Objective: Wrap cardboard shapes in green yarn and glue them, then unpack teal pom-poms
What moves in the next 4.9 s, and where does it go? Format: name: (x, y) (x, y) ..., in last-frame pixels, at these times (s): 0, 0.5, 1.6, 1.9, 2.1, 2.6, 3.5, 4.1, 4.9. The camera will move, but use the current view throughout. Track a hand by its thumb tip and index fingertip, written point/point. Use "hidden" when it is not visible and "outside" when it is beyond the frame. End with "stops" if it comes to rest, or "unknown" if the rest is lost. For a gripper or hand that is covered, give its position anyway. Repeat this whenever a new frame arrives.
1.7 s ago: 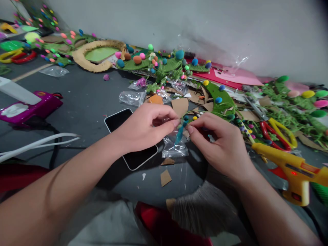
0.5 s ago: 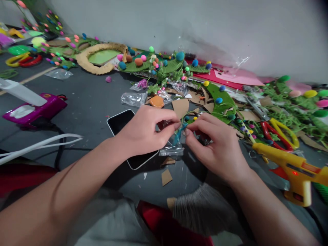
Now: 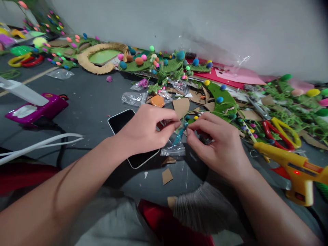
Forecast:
small clear plastic bag: (174, 141) (178, 141) (179, 139) (180, 138) (181, 138) (183, 139) (179, 140) (182, 139) (182, 139)
teal clay piece: (179, 135) (182, 133) (184, 133) (185, 133) (185, 132) (186, 133) (182, 136) (186, 134) (185, 135)
left hand: (177, 127)/(178, 132) (180, 126)/(181, 131) (184, 122)/(184, 128) (185, 122)/(184, 128) (185, 122)/(185, 128) (184, 123)/(186, 129) stops
right hand: (189, 132)/(186, 136) (190, 129)/(187, 135) (193, 127)/(194, 134) (194, 127)/(194, 134) (195, 127)/(195, 133) (195, 129)/(194, 132) (194, 128)/(192, 134) (195, 128)/(193, 134) (196, 127)/(195, 134)

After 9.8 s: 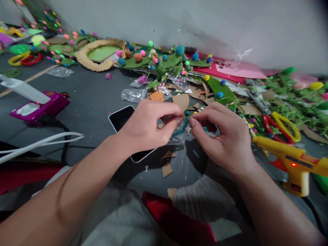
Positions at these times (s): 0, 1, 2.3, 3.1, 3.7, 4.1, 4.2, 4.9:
small clear plastic bag: (178, 133) (179, 133) (176, 128) (178, 102) (181, 105) (177, 106) stops
teal clay piece: (182, 128) (183, 127) (182, 123) (178, 93) (182, 97) stops
left hand: (178, 121)/(182, 126) (180, 122)/(182, 126) (180, 112)/(180, 118) (173, 101)/(169, 96) (177, 113)/(179, 96) (193, 127)/(189, 97) (194, 127)/(188, 97) (191, 126)/(186, 99)
right hand: (191, 122)/(189, 126) (192, 122)/(189, 126) (195, 114)/(192, 120) (196, 115)/(195, 108) (195, 116)/(193, 109) (192, 115)/(192, 112) (191, 116)/(191, 112) (193, 115)/(191, 110)

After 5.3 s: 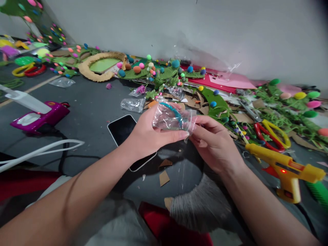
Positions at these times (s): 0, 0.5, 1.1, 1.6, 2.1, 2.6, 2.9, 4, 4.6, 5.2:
small clear plastic bag: (174, 118) (178, 121) (181, 119) (181, 120) (177, 114) (175, 112) (175, 112) (173, 111) (179, 116) (184, 126)
teal clay piece: (176, 112) (178, 114) (181, 111) (182, 112) (184, 113) (195, 112) (199, 122) (214, 115) (211, 122) (208, 128)
left hand: (189, 139)/(181, 112) (190, 140)/(186, 114) (180, 126)/(185, 107) (179, 124)/(184, 108) (173, 118)/(181, 108) (170, 115)/(178, 105) (169, 116)/(177, 105) (166, 115)/(175, 104) (171, 118)/(178, 109) (176, 123)/(177, 111)
right hand: (190, 125)/(193, 121) (185, 127)/(186, 118) (191, 124)/(190, 121) (188, 125)/(190, 121) (198, 115)/(198, 123) (201, 115)/(196, 108) (201, 113)/(201, 119) (217, 108)/(204, 108) (199, 119)/(195, 113) (190, 125)/(191, 128)

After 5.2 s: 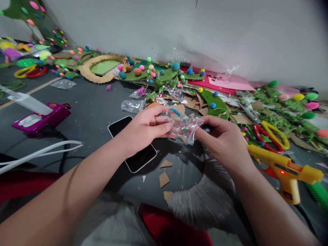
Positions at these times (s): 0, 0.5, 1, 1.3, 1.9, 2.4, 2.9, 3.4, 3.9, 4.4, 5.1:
small clear plastic bag: (183, 127) (187, 126) (181, 127) (183, 130) (184, 129) (181, 130) (184, 131) (185, 130) (189, 135) (194, 131) (196, 146)
teal clay piece: (207, 130) (206, 135) (205, 140) (202, 140) (207, 140) hidden hidden hidden hidden hidden hidden
left hand: (176, 125)/(177, 112) (197, 144)/(183, 131) (173, 133)/(176, 132) (175, 134)/(175, 137) (184, 134)/(180, 120) (179, 128)/(184, 124) (181, 132)/(184, 132) (184, 132)/(183, 138) (183, 134)/(184, 140) (192, 132)/(185, 133) (194, 154)/(203, 151)
right hand: (190, 127)/(190, 129) (191, 125)/(196, 133) (186, 135)/(188, 138) (184, 137)/(191, 141) (190, 131)/(186, 130) (184, 134)/(184, 135) (187, 133)/(189, 137) (190, 131)/(187, 131) (196, 140)/(199, 148) (199, 125)/(198, 141) (197, 122)/(201, 143)

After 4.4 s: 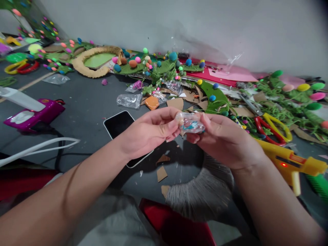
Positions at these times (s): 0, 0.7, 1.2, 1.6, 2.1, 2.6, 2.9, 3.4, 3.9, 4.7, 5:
small clear plastic bag: (190, 123) (193, 139) (196, 142) (194, 146) (196, 136) (182, 116) (183, 114) (184, 115) (182, 117) (172, 111) (176, 115)
teal clay piece: hidden hidden hidden hidden (202, 114) (196, 109) (224, 96) (201, 110) (188, 117) (210, 115) hidden
left hand: (187, 124)/(181, 126) (190, 147)/(200, 143) (193, 160)/(206, 146) (183, 176)/(208, 158) (174, 175)/(210, 138) (173, 150)/(198, 118) (167, 143)/(196, 109) (168, 143)/(198, 109) (173, 153)/(199, 123) (177, 111)/(181, 113) (177, 111)/(185, 118)
right hand: (196, 117)/(195, 133) (193, 113)/(198, 136) (192, 116)/(200, 140) (188, 118)/(197, 143) (202, 111)/(196, 105) (200, 114)/(201, 99) (234, 92)/(228, 89) (207, 106)/(205, 105) (190, 124)/(189, 115) (216, 96)/(202, 114) (195, 113)/(184, 115)

